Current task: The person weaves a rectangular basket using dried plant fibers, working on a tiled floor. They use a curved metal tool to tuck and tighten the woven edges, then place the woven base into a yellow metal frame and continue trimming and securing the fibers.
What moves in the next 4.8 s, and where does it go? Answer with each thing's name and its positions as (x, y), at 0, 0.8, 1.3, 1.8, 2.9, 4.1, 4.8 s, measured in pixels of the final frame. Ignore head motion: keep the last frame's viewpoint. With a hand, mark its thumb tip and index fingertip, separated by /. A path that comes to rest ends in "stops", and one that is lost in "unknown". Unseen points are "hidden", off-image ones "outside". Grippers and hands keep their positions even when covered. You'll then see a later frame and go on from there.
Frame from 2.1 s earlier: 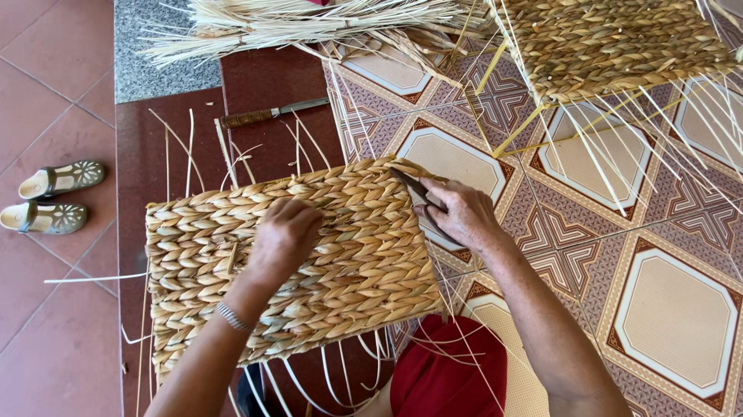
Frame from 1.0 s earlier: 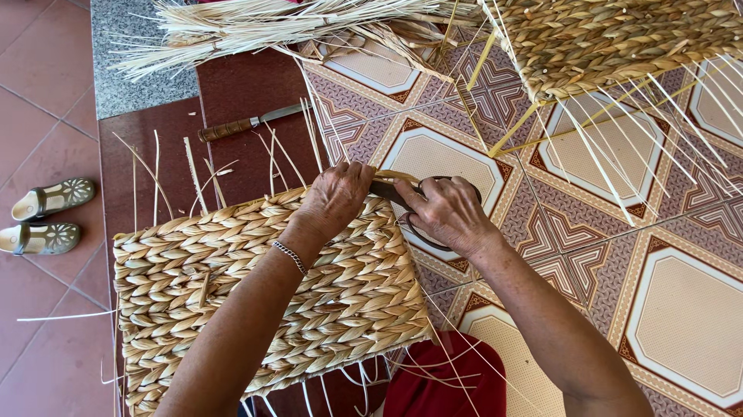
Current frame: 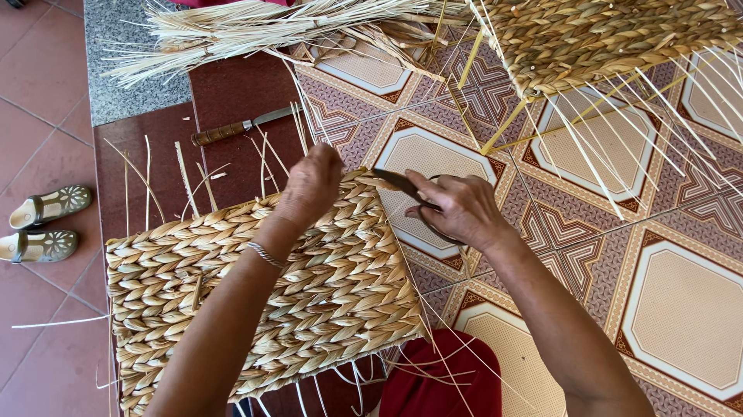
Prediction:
woven basket with yellow metal frame: (262, 295) (269, 298) (265, 299) (261, 303) (274, 315) (272, 315) (277, 308)
dark metal scissors: (416, 193) (407, 211) (380, 212) (371, 218) (352, 247) (378, 244) (354, 283)
left hand: (326, 164)/(327, 168) (337, 195)/(346, 186) (328, 191)/(334, 192) (321, 183)/(319, 188) (286, 252)/(284, 249) (130, 266)/(131, 266) (203, 301)/(214, 284)
right hand: (414, 212)/(410, 175) (416, 228)/(400, 193) (388, 226)/(367, 192) (373, 228)/(361, 195) (368, 261)/(338, 231) (378, 260)/(366, 226) (367, 307)/(340, 264)

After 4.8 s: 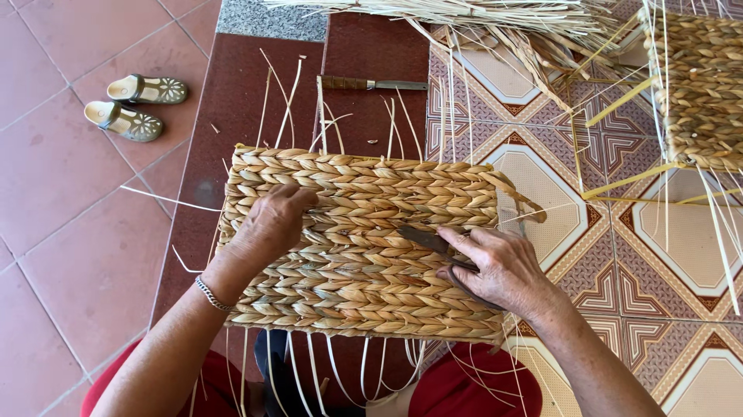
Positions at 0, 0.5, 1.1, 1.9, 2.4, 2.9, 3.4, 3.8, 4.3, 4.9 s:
woven basket with yellow metal frame: (362, 243) (368, 245) (375, 242) (374, 241) (373, 239) (374, 240) (379, 237) (379, 237) (380, 240) (391, 244)
dark metal scissors: (446, 249) (430, 249) (406, 248) (398, 250) (446, 247) (404, 264) (388, 258) (392, 261) (390, 262) (526, 208)
left hand: (300, 211)/(314, 200) (353, 231)/(354, 229) (341, 232)/(348, 225) (343, 211)/(342, 217) (339, 243)/(338, 244) (328, 246)/(335, 245) (277, 209)/(299, 199) (209, 198)/(214, 193) (308, 204)/(304, 201) (208, 175)/(206, 165)
right hand: (449, 275)/(440, 227) (440, 276)/(428, 229) (414, 272)/(399, 231) (403, 263)/(389, 226) (446, 272)/(442, 228) (410, 287)/(394, 247) (396, 279)/(379, 240) (396, 276)/(381, 235) (395, 281)/(385, 241) (504, 214)/(513, 200)

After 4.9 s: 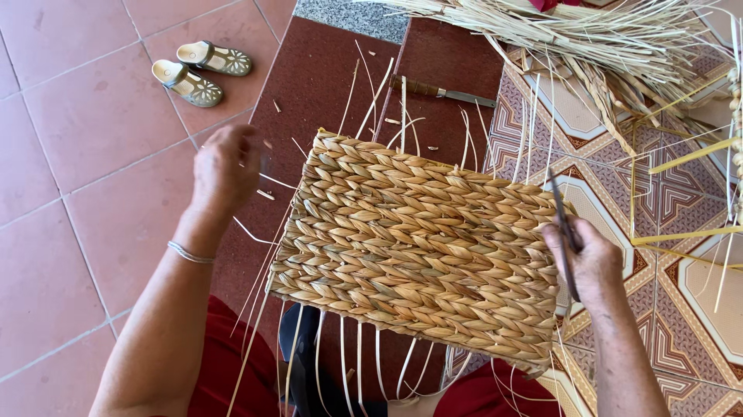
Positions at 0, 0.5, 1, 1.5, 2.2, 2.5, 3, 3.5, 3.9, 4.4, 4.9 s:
woven basket with yellow metal frame: (420, 246) (419, 247) (412, 243) (391, 230) (423, 207) (432, 225) (420, 224) (383, 260) (385, 256) (378, 265) (373, 264)
dark metal scissors: (565, 232) (526, 232) (572, 228) (571, 223) (640, 267) (637, 287) (611, 297) (581, 304) (594, 312) (552, 331) outside
left hand: (260, 147)/(260, 137) (370, 188)/(366, 190) (287, 161)/(273, 175) (267, 160)/(265, 166) (267, 211)/(275, 193) (292, 254)/(284, 213) (286, 267)/(274, 228) (252, 304)/(243, 266) (249, 317)/(238, 279) (261, 300)/(254, 268) (226, 329)/(219, 314)
right hand: (541, 234)/(552, 222) (513, 247)/(528, 224) (555, 229)/(575, 228) (553, 227)/(559, 221) (649, 244)/(640, 235) (610, 290)/(623, 250) (594, 298)/(599, 255) (554, 312)/(557, 264) (557, 317)/(572, 276) (535, 322)/(546, 304) outside

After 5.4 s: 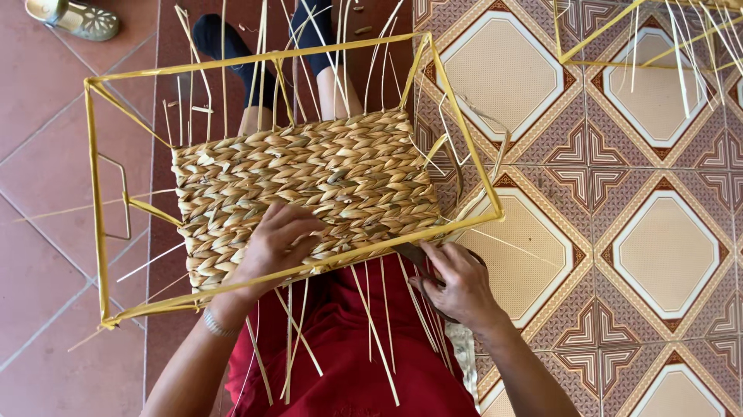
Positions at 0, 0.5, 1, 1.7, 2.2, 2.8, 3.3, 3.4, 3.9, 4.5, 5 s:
woven basket with yellow metal frame: (304, 195) (304, 203) (298, 204) (299, 204) stops
dark metal scissors: (426, 263) (418, 253) (412, 252) (409, 255) (404, 256) (415, 259) (402, 254) (401, 253) (388, 253) (380, 253) (374, 250)
left hand: (318, 240)/(322, 226) (370, 239)/(373, 229) (377, 234)/(375, 228) (378, 232)/(376, 231) (370, 220)/(375, 222) (388, 221)/(384, 224) (383, 222)/(380, 220) (381, 211)/(380, 211) (329, 245)/(332, 217) (340, 226)/(337, 222) (338, 233)/(336, 227)
right hand: (412, 280)/(422, 241) (411, 277)/(417, 239) (400, 274)/(408, 236) (397, 276)/(407, 237) (395, 282)/(408, 240) (409, 284)/(422, 242) (397, 272)/(405, 238) (397, 272)/(406, 237) (391, 276)/(387, 235) (377, 269)/(376, 236) (376, 272)/(372, 236)

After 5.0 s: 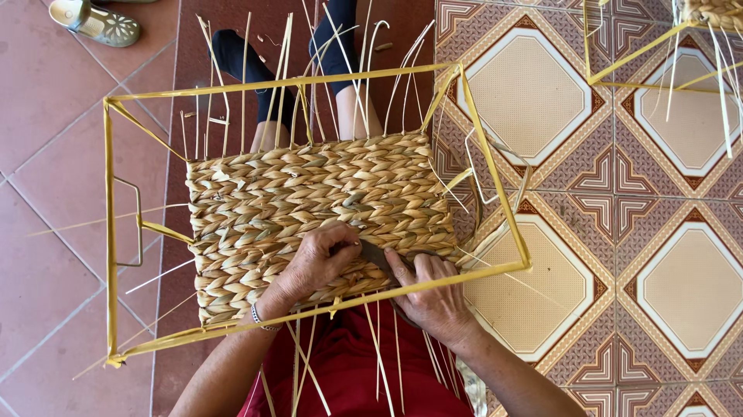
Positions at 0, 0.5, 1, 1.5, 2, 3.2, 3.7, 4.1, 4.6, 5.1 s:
dark metal scissors: (392, 268) (420, 278) (412, 266) (406, 262) (406, 262) (402, 271) (397, 270) (393, 269) stops
left hand: (357, 250)/(355, 243) (357, 224)/(360, 215) (378, 223)/(377, 223) (379, 227)/(376, 224) (377, 228)/(375, 224) (367, 224)/(363, 222) stops
right hand: (392, 289)/(392, 254) (404, 308)/(421, 254) (400, 307)/(426, 248) (403, 285)/(410, 243) (405, 285)/(410, 240) (422, 254)/(379, 277) (423, 249)/(375, 275) (418, 249)/(370, 278) (419, 244)/(370, 273) (409, 251)/(369, 275)

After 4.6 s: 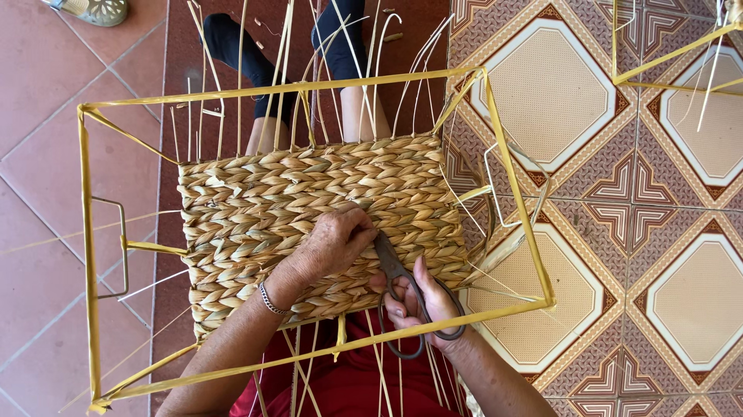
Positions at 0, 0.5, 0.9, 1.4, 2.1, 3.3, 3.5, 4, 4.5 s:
dark metal scissors: (397, 276) (394, 275) (409, 274) (405, 270) (402, 269) (375, 264) (363, 263) (363, 264) (393, 263)
left hand: (372, 234)/(365, 230) (367, 232)/(363, 230) (327, 211)/(334, 206) (345, 258)/(345, 246) (333, 248)/(330, 241) (321, 241)/(320, 235) (324, 243)/(322, 238) (324, 240)/(322, 236) (312, 242)/(319, 239)
right hand: (425, 255)/(372, 283) (414, 262)/(370, 284) (404, 297)/(407, 255) (411, 297)/(397, 259) (410, 296)/(393, 259) (381, 289)/(373, 242) (374, 288)/(356, 243) (365, 284)/(354, 240) (390, 294)/(388, 243)

